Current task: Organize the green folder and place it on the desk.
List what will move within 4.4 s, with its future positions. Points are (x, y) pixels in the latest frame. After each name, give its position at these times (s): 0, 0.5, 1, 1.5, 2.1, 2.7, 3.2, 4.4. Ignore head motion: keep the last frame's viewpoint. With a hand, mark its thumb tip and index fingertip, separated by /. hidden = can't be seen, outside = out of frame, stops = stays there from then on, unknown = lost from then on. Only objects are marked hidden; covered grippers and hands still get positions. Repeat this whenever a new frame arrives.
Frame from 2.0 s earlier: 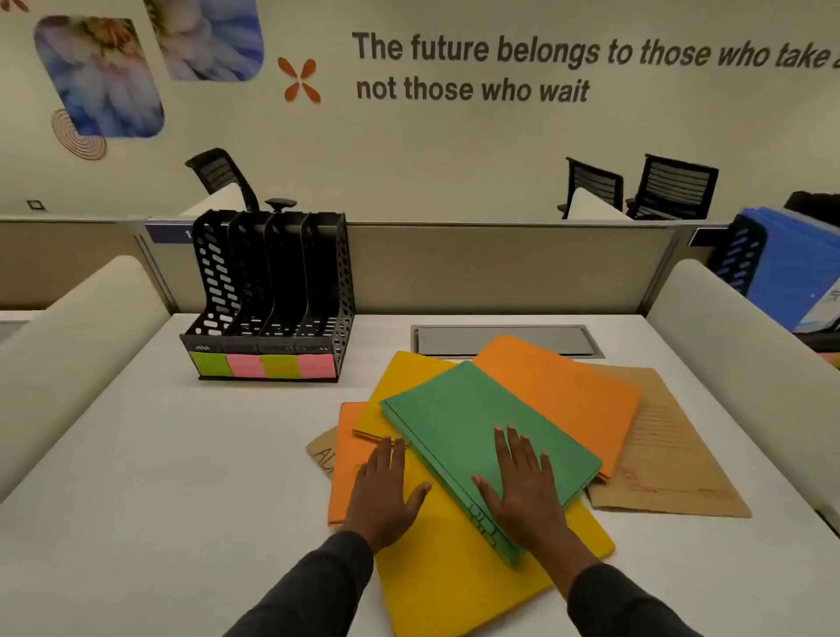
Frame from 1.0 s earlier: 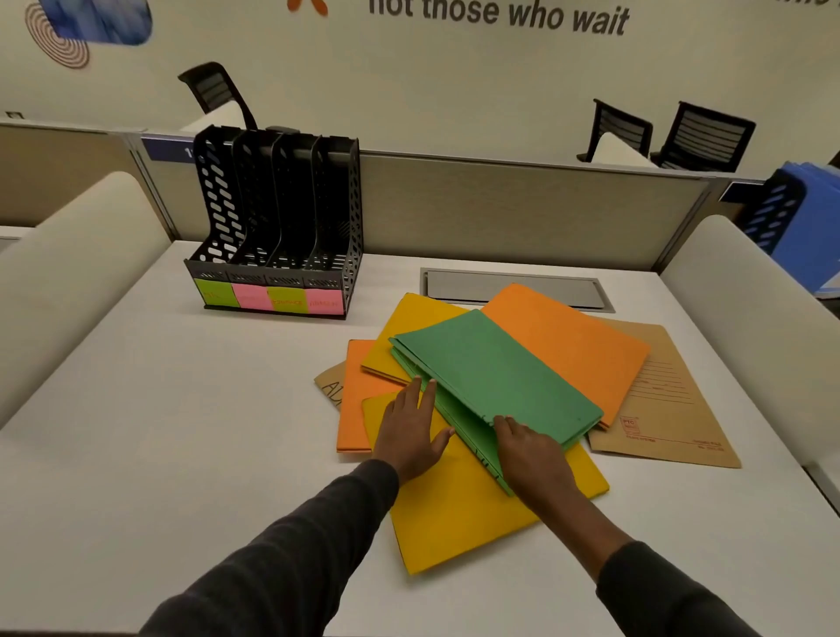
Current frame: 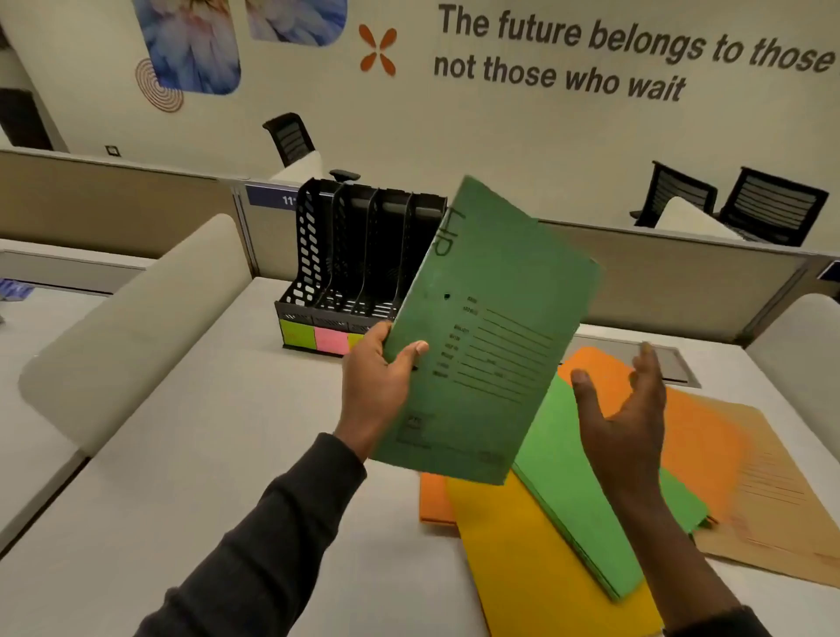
dark green HR folder: (488, 335) (416, 472) (300, 493) (274, 477) (244, 466) (226, 457) stops
bright green HR folder: (591, 493) (591, 493) (591, 493) (591, 493) (591, 493) (591, 493) (593, 471) (397, 418)
left hand: (422, 342)/(417, 335) (342, 463)/(329, 467) (261, 495)/(212, 473) (283, 508)/(245, 469) (309, 502)/(270, 469) (536, 513)/(564, 475) (596, 561)/(582, 506) (334, 347)/(334, 336)
right hand: (576, 373)/(640, 348) (459, 478)/(460, 470) (353, 509)/(352, 481) (334, 565)/(350, 504) (375, 553)/(377, 514) (612, 553)/(633, 517) (653, 550)/(658, 522) (461, 459)/(463, 450)

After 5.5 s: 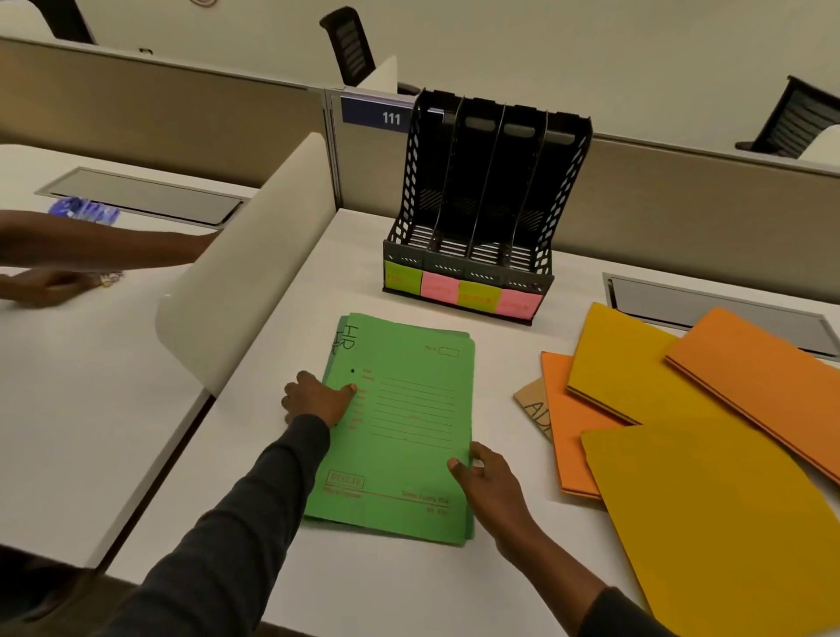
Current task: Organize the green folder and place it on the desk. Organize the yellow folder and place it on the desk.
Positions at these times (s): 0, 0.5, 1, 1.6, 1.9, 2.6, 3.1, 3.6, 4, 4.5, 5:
dark green HR folder: hidden (396, 251) (488, 253) hidden hidden hidden hidden hidden hidden hidden hidden
bright green HR folder: (400, 420) (464, 360) (472, 355) (415, 427) (393, 417) (384, 412) stops
yellow SPORTS folder: (715, 525) (715, 525) (715, 525) (715, 525) (715, 525) (715, 525) (757, 539) (783, 528) (818, 519) outside outside
left hand: (356, 387)/(320, 390) (394, 338)/(392, 328) (390, 369)/(389, 348) (347, 408)/(338, 396) (325, 401)/(311, 390) (485, 442)/(456, 416) (629, 465)/(605, 470) (704, 461)/(650, 427) (711, 444)/(675, 403) (728, 383)/(676, 352) (831, 373)/(828, 364)
right hand: (457, 459)/(465, 443) (523, 393)/(536, 378) (537, 410)/(537, 384) (485, 453)/(489, 435) (455, 455)/(450, 425) (566, 497)/(564, 463) (808, 557)/(834, 524) outside outside outside outside

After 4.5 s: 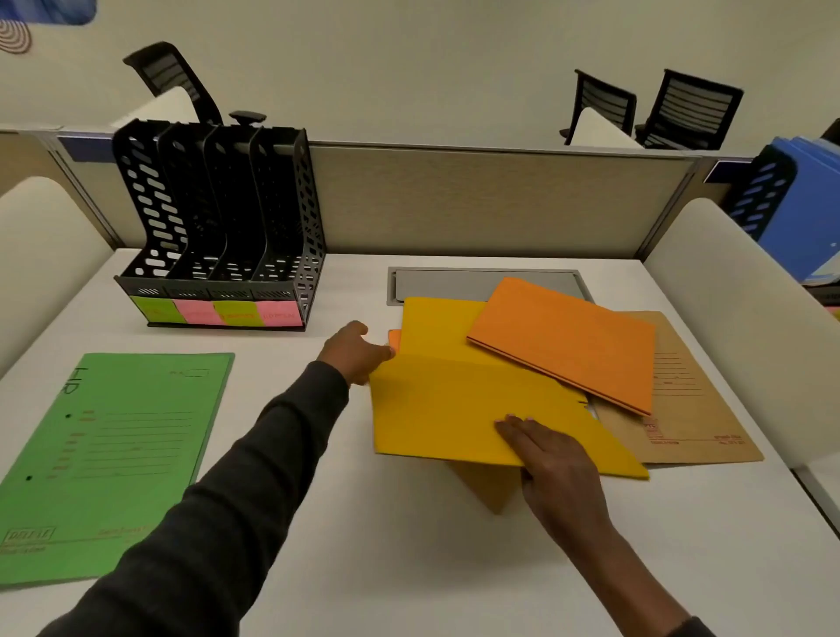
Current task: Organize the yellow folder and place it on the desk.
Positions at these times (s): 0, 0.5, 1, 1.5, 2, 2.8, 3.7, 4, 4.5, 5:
yellow SPORTS folder: (486, 410) (408, 325) (306, 431) (272, 485) (242, 473) (251, 482) stops
second yellow SPORTS folder: (446, 328) (446, 328) (446, 328) (446, 328) (446, 328) (480, 353) (495, 341) (462, 289) (392, 293) (341, 380)
left hand: (390, 352)/(365, 332) (355, 331)/(356, 323) (234, 442)/(229, 426) (295, 510)/(247, 466) (270, 506)/(225, 464) (409, 431)/(378, 412) (449, 409)/(419, 391) (385, 363)/(356, 349) (283, 319)/(214, 290) (241, 319)/(228, 309)
right hand: (527, 469)/(506, 422) (430, 291)/(428, 233) (382, 437)/(419, 391) (354, 506)/(370, 468) (333, 521)/(339, 474) (444, 406)/(435, 368) (486, 364)/(480, 357) (479, 265)/(477, 251) (438, 219)/(424, 209) (258, 322)/(230, 295)

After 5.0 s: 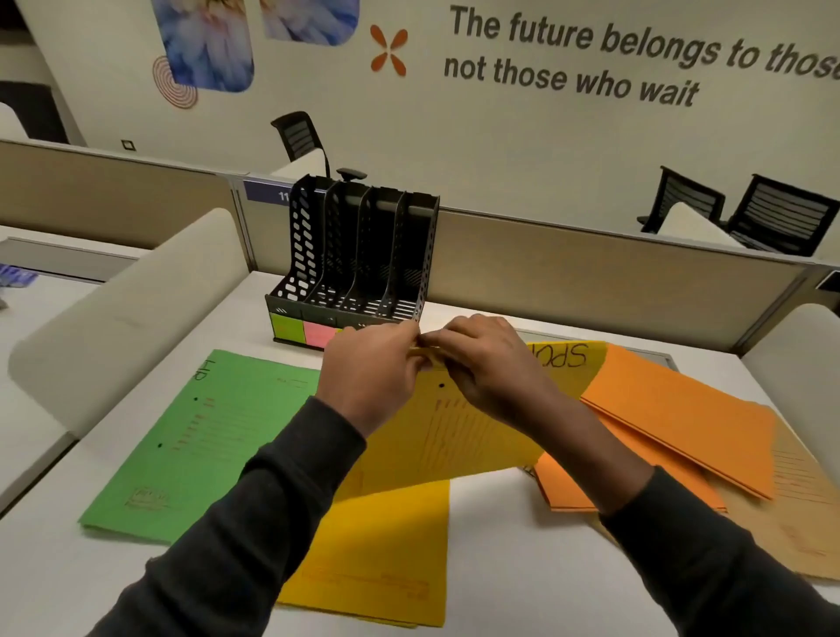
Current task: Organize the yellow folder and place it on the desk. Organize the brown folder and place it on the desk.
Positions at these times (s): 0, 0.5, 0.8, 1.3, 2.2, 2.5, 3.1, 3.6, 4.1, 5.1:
yellow SPORTS folder: (374, 539) (374, 539) (374, 539) (353, 593) (407, 299) (406, 324) hidden hidden hidden hidden
second yellow SPORTS folder: (453, 420) (384, 471) (381, 483) (396, 477) (427, 395) (417, 415) (388, 481) (373, 474) stops
brown ADMIN folder: (629, 531) (629, 531) (629, 531) (629, 531) (629, 531) (629, 531) (629, 531) (629, 531) (572, 488) (640, 478)
orange FINANCE folder: (630, 466) (630, 466) (630, 466) (630, 466) (630, 466) (630, 466) (630, 466) (630, 466) (636, 448) (653, 405)
left hand: (431, 350)/(416, 340) (299, 485)/(290, 484) (326, 514)/(286, 495) (347, 483)/(327, 502) (343, 452)/(339, 418) (343, 463)/(336, 429) (322, 474)/(304, 458) (421, 480)/(396, 446) (520, 446)/(499, 439) (571, 459)/(557, 453)
right hand: (441, 354)/(421, 328) (434, 498)/(471, 468) (422, 535)/(462, 503) (435, 530)/(468, 507) (480, 434)/(480, 412) (475, 460)/(475, 440) (446, 508)/(449, 497) (504, 500)/(504, 508) (627, 478)/(612, 492) (667, 431)/(667, 437)

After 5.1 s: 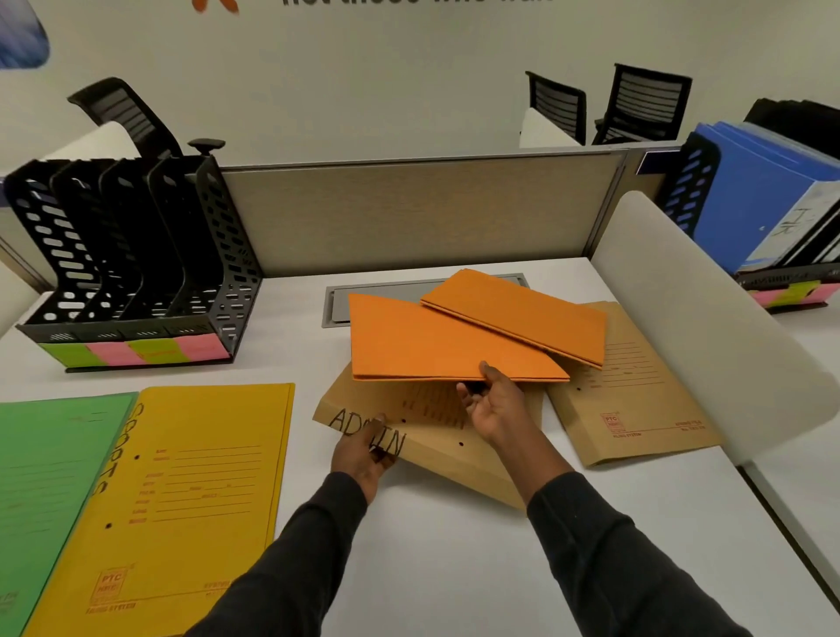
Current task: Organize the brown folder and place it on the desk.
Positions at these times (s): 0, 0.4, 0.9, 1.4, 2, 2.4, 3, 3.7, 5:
brown ADMIN folder: (433, 427) (425, 417) (398, 467) (409, 511) (385, 521) (391, 502) (391, 502) (391, 502) (324, 369)
second brown ADMIN folder: (630, 387) (630, 387) (630, 387) (630, 387) (630, 387) (630, 387) (629, 408) (520, 468) (412, 458)
orange FINANCE folder: (446, 344) (468, 332) (542, 304) (568, 348) stops
left hand: (386, 420)/(379, 416) (375, 420)/(368, 411) (324, 428)/(326, 421) (340, 415)/(335, 419) (420, 537)/(379, 476) (410, 521)/(372, 462) (426, 507)/(391, 455) (470, 455)/(464, 445) (348, 466)/(337, 452)
right hand: (475, 365)/(476, 371) (489, 352)/(489, 355) (527, 326)/(525, 328) (475, 452)/(474, 457) (465, 501)/(487, 464) (593, 471)/(585, 476) (572, 439)/(574, 444) (465, 544)/(446, 544) (462, 470)/(492, 450)

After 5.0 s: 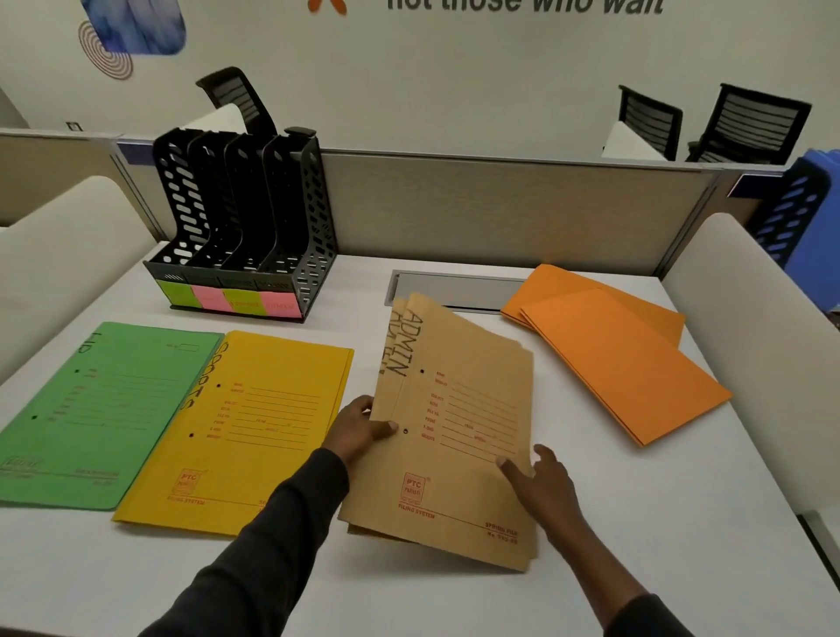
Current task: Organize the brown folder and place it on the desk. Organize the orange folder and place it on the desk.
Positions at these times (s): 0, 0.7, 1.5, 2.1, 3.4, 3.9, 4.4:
brown ADMIN folder: (394, 328) (449, 295) hidden hidden hidden hidden hidden
second brown ADMIN folder: (453, 433) (451, 385) (420, 432) (433, 428) (466, 428) stops
orange FINANCE folder: (623, 361) (623, 361) (623, 361) (623, 361) (572, 311) (539, 301) (544, 457)
left hand: (398, 423)/(389, 410) (384, 435)/(377, 397) (372, 455)/(353, 438) (472, 481)/(461, 421) (495, 361)/(471, 300) (499, 321)/(477, 309) (508, 453)/(471, 405)
right hand: (501, 450)/(531, 440) (516, 419)/(519, 400) (488, 453)/(507, 452) (556, 443)/(579, 415) (626, 330)/(612, 325) (617, 287)/(681, 235) (599, 449)/(613, 436)

